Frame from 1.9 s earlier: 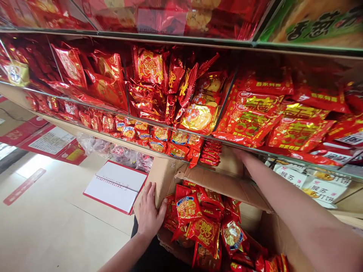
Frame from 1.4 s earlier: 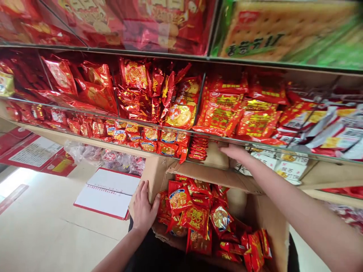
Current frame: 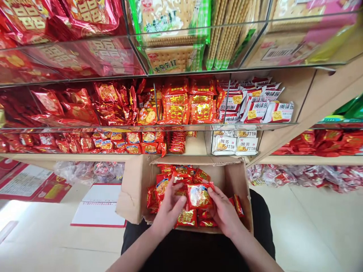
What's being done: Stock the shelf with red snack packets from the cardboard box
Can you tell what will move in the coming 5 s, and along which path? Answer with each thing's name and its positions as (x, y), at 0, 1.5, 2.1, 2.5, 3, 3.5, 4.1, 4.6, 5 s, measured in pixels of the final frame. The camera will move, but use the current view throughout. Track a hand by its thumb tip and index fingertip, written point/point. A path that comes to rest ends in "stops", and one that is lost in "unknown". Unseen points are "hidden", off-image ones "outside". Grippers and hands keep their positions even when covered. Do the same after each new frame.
red snack packet with blue label: (199, 196) (191, 206) (192, 206) (193, 213) (190, 200) (189, 209) (199, 190) (218, 177) hidden
left hand: (180, 198)/(175, 180) (186, 202)/(190, 199) (188, 203)/(192, 197) (190, 204)/(192, 203) (181, 192)/(180, 191) (179, 191)/(176, 193) (154, 182)/(143, 171) (146, 187)/(135, 177) (146, 186)/(135, 177)
right hand: (210, 188)/(205, 180) (199, 199)/(196, 196) (199, 198)/(198, 199) (196, 201)/(196, 203) (197, 201)/(196, 197) (195, 207)/(194, 200) (207, 192)/(207, 186) (223, 178)/(224, 170) (223, 183)/(221, 181)

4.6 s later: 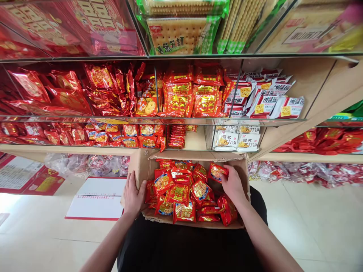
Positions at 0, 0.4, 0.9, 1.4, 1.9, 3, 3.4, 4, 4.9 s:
red snack packet with blue label: (218, 173) hidden hidden hidden hidden (215, 182) stops
red snack packet with gold print: (200, 173) (200, 173) (199, 170) (202, 174) (207, 181) (194, 192) (191, 193) (196, 141) hidden
right hand: (223, 174)/(224, 166) (223, 178)/(220, 176) (199, 174)/(200, 164) unknown

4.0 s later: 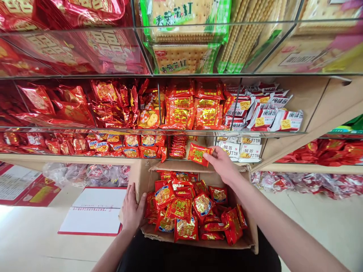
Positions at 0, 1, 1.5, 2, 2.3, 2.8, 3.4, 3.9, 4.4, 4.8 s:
red snack packet with gold print: (199, 154) hidden hidden hidden (193, 139) stops
red snack packet with blue label: (202, 205) (202, 205) (202, 205) (202, 205) (202, 205) (204, 203) (217, 191) (219, 192) (221, 195) (221, 195)
red snack packet with gold print: (180, 209) (180, 209) (180, 209) (180, 209) (180, 209) (180, 209) (180, 209) (180, 209) (182, 207) (194, 207)
left hand: (144, 193)/(132, 183) (143, 196)/(132, 185) (142, 196)/(132, 186) (142, 194)/(132, 184) (143, 194)/(132, 183) (144, 193)/(133, 183) (145, 196)/(132, 183) (164, 212)/(166, 197) (164, 212)/(164, 196) (171, 207)/(167, 189)

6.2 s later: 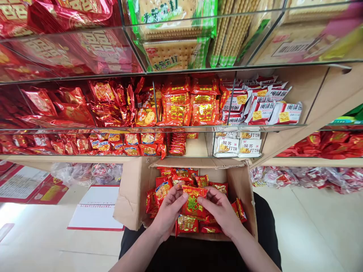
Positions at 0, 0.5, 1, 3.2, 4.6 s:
red snack packet with gold print: (194, 202) (190, 200) (191, 198) hidden (194, 138)
left hand: (187, 194)/(187, 187) (184, 196)/(183, 193) (179, 204)/(180, 185) (142, 191)/(134, 182) (178, 194)/(184, 185)
right hand: (198, 198)/(197, 194) (196, 204)/(196, 197) (201, 197)/(198, 194) (192, 143)/(194, 139) (218, 196)/(215, 185)

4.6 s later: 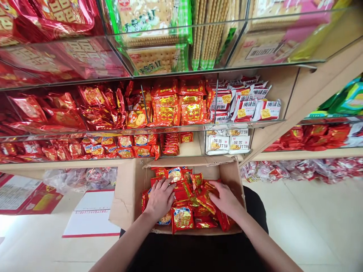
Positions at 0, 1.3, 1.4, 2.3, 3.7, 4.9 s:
red snack packet with gold print: hidden (190, 203) (190, 208) (186, 146) (184, 142) (184, 140)
left hand: (172, 193)/(178, 184) (188, 207)/(188, 193) (189, 212)/(190, 196) (140, 186)/(129, 178) stops
right hand: (211, 192)/(208, 182) (196, 204)/(195, 198) (195, 208)/(192, 199) (192, 146)/(191, 142) (183, 146)/(185, 145) (190, 184)/(187, 171)

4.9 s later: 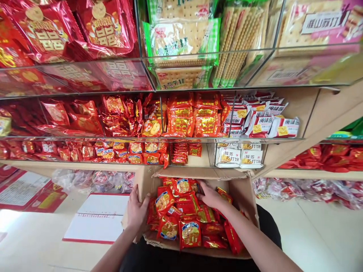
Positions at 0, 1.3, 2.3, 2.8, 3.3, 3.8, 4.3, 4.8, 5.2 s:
red snack packet with gold print: hidden (212, 200) (196, 225) (188, 229) (188, 230) (188, 232) (192, 233) (197, 161) (197, 153)
left hand: (147, 194)/(137, 184) (150, 196)/(137, 185) (193, 219)/(188, 206) (188, 221)/(184, 209) (188, 220)/(183, 210) (188, 223)/(185, 210) (186, 227)/(186, 207) (148, 202)/(137, 190) (146, 203)/(136, 191)
right hand: (199, 196)/(196, 181) (224, 190)/(220, 193) (200, 214)/(199, 216) (195, 227)/(195, 224) (195, 228)/(195, 225) (194, 231)/(194, 224) (199, 229)/(196, 221) (201, 164)/(201, 160) (198, 155)/(200, 154)

